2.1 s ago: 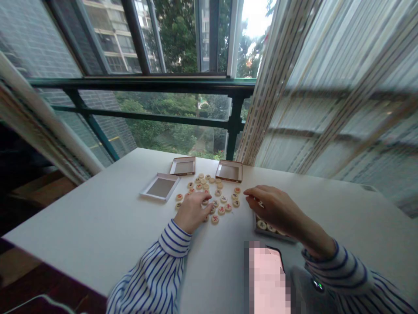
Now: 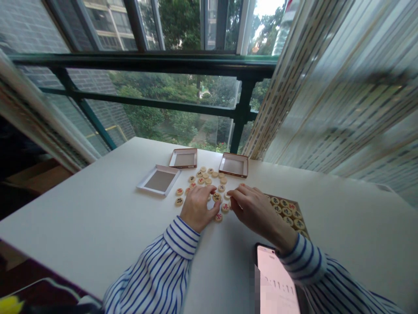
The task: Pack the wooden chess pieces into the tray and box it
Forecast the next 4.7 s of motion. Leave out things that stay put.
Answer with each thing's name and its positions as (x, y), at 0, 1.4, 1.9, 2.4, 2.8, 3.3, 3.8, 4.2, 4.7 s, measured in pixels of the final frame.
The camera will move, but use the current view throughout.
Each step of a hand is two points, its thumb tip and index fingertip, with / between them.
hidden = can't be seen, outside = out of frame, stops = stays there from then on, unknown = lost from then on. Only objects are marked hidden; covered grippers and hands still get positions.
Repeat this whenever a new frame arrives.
round wooden chess piece: (217, 198) (265, 189) (288, 184) (292, 191) (296, 188) (295, 185) (292, 186) (294, 187) (291, 189)
left hand: (217, 200)/(216, 190) (262, 192)/(262, 178) (284, 188)/(286, 172) (290, 196)/(295, 183) (293, 194)/(288, 180) (296, 190)/(290, 183) (291, 182)/(287, 177) (294, 188)/(292, 185) (291, 187)/(287, 185)
right hand: (233, 199)/(229, 198) (293, 191)/(282, 187) (303, 189)/(294, 187) (298, 189)/(290, 190) (299, 187)/(295, 186) (299, 189)/(293, 186) (295, 191)/(288, 182) (293, 191)/(289, 188) (291, 197)/(286, 186)

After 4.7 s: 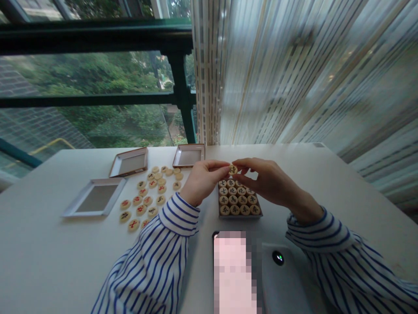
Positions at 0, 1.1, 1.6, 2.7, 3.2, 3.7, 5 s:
round wooden chess piece: (233, 170) (246, 173) (249, 181) stops
left hand: (234, 168)/(233, 166) (225, 172)/(224, 169) (222, 174)/(221, 169) stops
right hand: (236, 177)/(231, 167) (247, 177)/(246, 175) (249, 182)/(250, 181) stops

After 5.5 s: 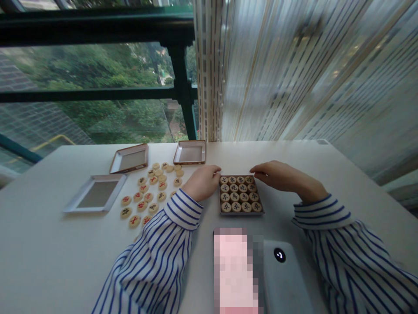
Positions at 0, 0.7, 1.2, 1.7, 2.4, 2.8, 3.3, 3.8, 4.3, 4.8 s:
left hand: (220, 173)/(222, 171) (220, 176)/(223, 178) (221, 175)/(223, 177) (218, 173)/(219, 173) (179, 151)/(179, 147) (166, 150)/(168, 149) (170, 151)/(173, 155) (177, 151)/(178, 151) (176, 149)/(177, 147) (171, 145)/(172, 140)
right hand: (256, 174)/(251, 175) (254, 176)/(250, 181) (254, 177)/(250, 182) (255, 172)/(249, 171) (238, 154)/(234, 155) (220, 144)/(219, 150) (207, 149)/(209, 155) (204, 154)/(206, 150) (203, 151)/(206, 155) (204, 147)/(206, 152)

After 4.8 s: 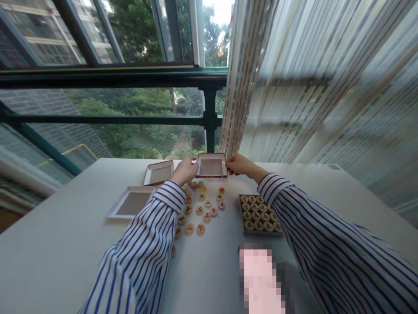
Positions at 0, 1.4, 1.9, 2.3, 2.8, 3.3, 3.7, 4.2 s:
printed chess box lid: (212, 166) (245, 177) (253, 181) (256, 183) (256, 182) (256, 184) (260, 186) (260, 187)
left hand: (196, 164)/(196, 159) (224, 174)/(225, 171) (235, 175)/(234, 173) (237, 175)/(235, 173) (238, 177)/(235, 173) (238, 178)/(237, 173) (242, 179)/(239, 174) (243, 177)/(241, 174)
right hand: (225, 167)/(227, 172) (263, 178)/(257, 182) (273, 183)/(266, 182) (276, 184)/(271, 178) (275, 185)/(270, 176) (276, 182)/(269, 178) (279, 183)/(272, 188) (279, 184)/(272, 187)

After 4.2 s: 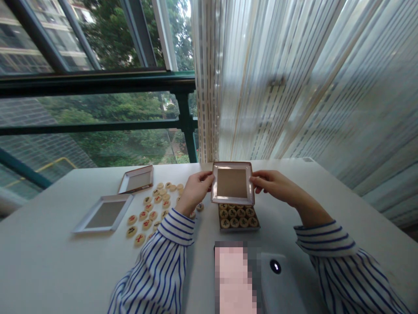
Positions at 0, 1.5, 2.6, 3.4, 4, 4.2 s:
printed chess box lid: (233, 183) (230, 185) (232, 181) (224, 173) stops
left hand: (216, 175)/(217, 173) (216, 175)/(215, 171) (211, 168)/(213, 172) (206, 164)/(210, 172) (202, 168)/(205, 174) (202, 168)/(205, 173)
right hand: (250, 178)/(246, 183) (251, 177)/(246, 177) (251, 176)/(250, 171) (243, 184)/(238, 177) (240, 190)/(233, 183) (242, 189)/(234, 181)

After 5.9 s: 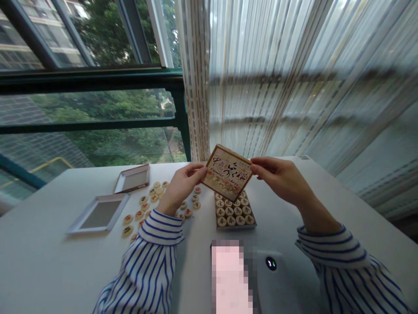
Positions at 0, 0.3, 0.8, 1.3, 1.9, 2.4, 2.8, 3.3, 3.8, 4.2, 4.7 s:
printed chess box lid: (228, 173) (229, 185) (230, 185) (228, 177) (238, 180) (241, 179) (235, 188) (232, 198) (234, 202) stops
left hand: (207, 168)/(207, 167) (213, 173)/(211, 163) (214, 174)/(214, 160) (211, 168)/(207, 159) (225, 179)/(215, 160) (234, 204)/(228, 175) (222, 211)/(220, 192) (220, 220)/(219, 204) (221, 223)/(222, 207) stops
right hand: (253, 167)/(249, 162) (251, 171)/(246, 166) (251, 168)/(249, 156) (250, 200)/(249, 170) (260, 204)/(255, 185) (260, 203)/(258, 183) (255, 211)/(249, 194) (253, 218)/(246, 205) (253, 221)/(246, 209) stops

